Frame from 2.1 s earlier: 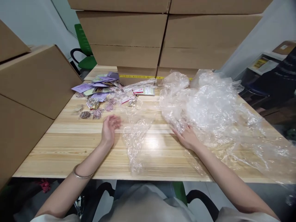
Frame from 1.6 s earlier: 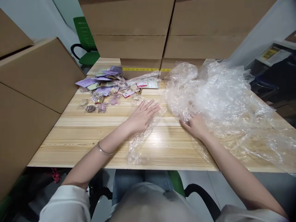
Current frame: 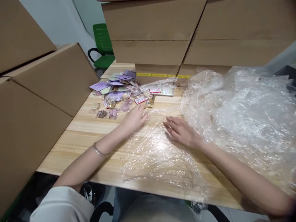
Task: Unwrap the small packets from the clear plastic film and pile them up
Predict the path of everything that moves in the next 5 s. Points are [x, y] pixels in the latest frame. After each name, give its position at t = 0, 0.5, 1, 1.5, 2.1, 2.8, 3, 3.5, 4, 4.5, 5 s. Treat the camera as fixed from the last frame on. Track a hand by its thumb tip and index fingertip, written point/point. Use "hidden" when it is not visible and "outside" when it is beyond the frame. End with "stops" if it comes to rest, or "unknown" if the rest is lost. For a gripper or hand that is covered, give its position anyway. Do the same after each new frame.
clear plastic film sheet: [157, 151] [161, 150] [161, 150] [161, 150] [159, 151] [159, 138] [159, 133] [157, 132] [156, 133] [156, 131] [157, 128]
gold snack bar packet: [150, 102] [154, 97] [162, 130] [150, 126] [150, 126] [150, 126] [150, 126] hidden hidden hidden hidden
pale green and silver sachet: [166, 91] [164, 90] [161, 91] [157, 112] [160, 138] [160, 138] [160, 139] [159, 138] [157, 139] [157, 137] [159, 131]
left hand: [147, 112]/[146, 110] [146, 104]/[148, 103] [151, 137]/[158, 129] [134, 120]/[138, 121] [128, 165]/[141, 154] [124, 155]/[137, 139] [126, 159]/[140, 143] [132, 133]/[122, 144] [129, 153]/[143, 146] [129, 136]/[136, 136] [131, 125]/[128, 132]
right hand: [167, 129]/[163, 123] [161, 94]/[158, 87] [167, 95]/[166, 89] [178, 118]/[166, 114] [203, 155]/[186, 141] [188, 140]/[184, 144] [190, 162]/[179, 138] [178, 131]/[187, 144] [181, 163]/[171, 142] [181, 146]/[172, 140] [181, 133]/[177, 133]

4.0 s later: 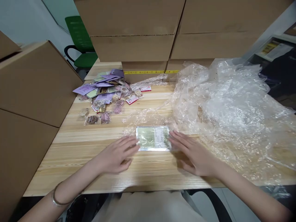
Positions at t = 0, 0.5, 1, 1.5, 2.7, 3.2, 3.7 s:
clear plastic film sheet: [152, 133] [151, 131] [152, 127] [151, 128] [152, 127] [153, 127] [149, 128]
pale green and silver sachet: [154, 139] [153, 136] [155, 131] [151, 125] [153, 124] [151, 125] [148, 126]
left hand: [128, 157]/[141, 148] [126, 141]/[133, 139] [126, 129]/[124, 136] [129, 126]/[127, 129] [142, 130]/[152, 121] [152, 138]/[152, 126] [153, 140]/[156, 124]
right hand: [179, 158]/[168, 140] [177, 142]/[168, 137] [176, 129]/[172, 130] [166, 119]/[166, 125] [156, 137]/[149, 127] [165, 122]/[165, 119] [151, 141]/[150, 121]

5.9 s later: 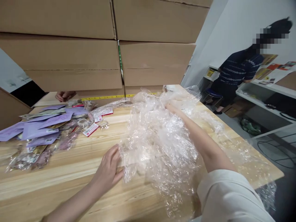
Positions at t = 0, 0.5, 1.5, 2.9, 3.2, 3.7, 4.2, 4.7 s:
heap of crumpled clear film: [160, 139] [161, 170] [212, 161] [208, 160] stops
clear plastic film sheet: hidden hidden [118, 160] [81, 195] outside [104, 197] [81, 185] [80, 198]
left hand: [122, 166]/[123, 150] [139, 175]/[140, 154] [95, 176]/[97, 169] [53, 159]/[86, 168] [34, 204]/[64, 174] [84, 221]/[99, 196] [60, 174]/[79, 158] [49, 162]/[72, 161]

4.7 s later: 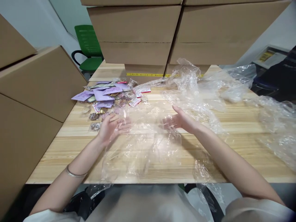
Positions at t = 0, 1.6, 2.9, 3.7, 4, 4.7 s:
clear plastic film sheet: [141, 142] [131, 148] [142, 157] [141, 158] [142, 159] [145, 140]
pair of purple sachets: [104, 95] [100, 77] [152, 145] [153, 145] [153, 145] [155, 136]
left hand: [119, 115]/[130, 119] [95, 89]/[97, 84] [138, 141]/[134, 145] [107, 145]/[116, 141] [111, 153]/[118, 146] [140, 164]/[148, 161]
right hand: [172, 104]/[163, 122] [150, 132]/[147, 119] [152, 136]/[149, 125] [193, 158]/[181, 142] [178, 165]/[167, 162] [161, 137]/[164, 120]

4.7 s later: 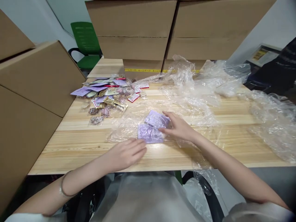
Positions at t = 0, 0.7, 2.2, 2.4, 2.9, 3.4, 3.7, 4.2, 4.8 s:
clear plastic film sheet: [143, 131] [142, 132] [146, 118] [146, 121] [147, 119] [146, 122] [143, 122] [136, 121] [142, 119]
pair of purple sachets: [153, 128] [147, 132] [148, 118] [147, 121] [148, 119] [147, 123] [149, 122] [145, 121] [146, 121]
left hand: [138, 152]/[146, 150] [148, 145]/[151, 131] [125, 119]/[121, 124] [123, 120]/[122, 118] [125, 122]/[130, 124] [134, 126]/[140, 113] [153, 138]/[158, 125] [148, 137]/[147, 137] [140, 121]/[140, 117]
right hand: [159, 128]/[161, 113] [155, 147]/[148, 122] [171, 115]/[172, 121] [174, 116]/[176, 116] [170, 119]/[167, 123] [166, 124]/[172, 116] [169, 116]/[171, 119] [151, 136]/[149, 121] [156, 129]/[150, 121]

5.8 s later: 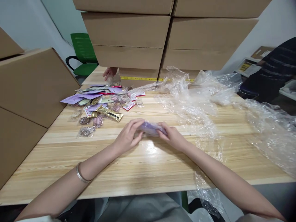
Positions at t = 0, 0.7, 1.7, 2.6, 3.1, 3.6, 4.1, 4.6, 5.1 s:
clear plastic film sheet: [151, 128] [157, 110] stops
pair of purple sachets: [151, 128] [157, 110] stops
clear plastic film sheet: [201, 123] [199, 125] [143, 130] [150, 144] [136, 141] [157, 134] [157, 139] [153, 145] [154, 151]
left hand: [141, 133]/[145, 121] [151, 140]/[154, 128] [147, 126]/[150, 122] [136, 125]/[137, 120] [134, 122]/[140, 118] [114, 137]/[109, 150] [105, 151]/[109, 166] [138, 133]/[143, 145] [114, 118]/[111, 113]
right hand: [157, 131]/[154, 127] [182, 108]/[184, 104] [160, 138]/[154, 131] [160, 109]/[157, 115] [146, 118]/[144, 121] [180, 87]/[182, 95] [178, 82]/[171, 91] [179, 79]/[159, 81] [163, 97]/[165, 92]

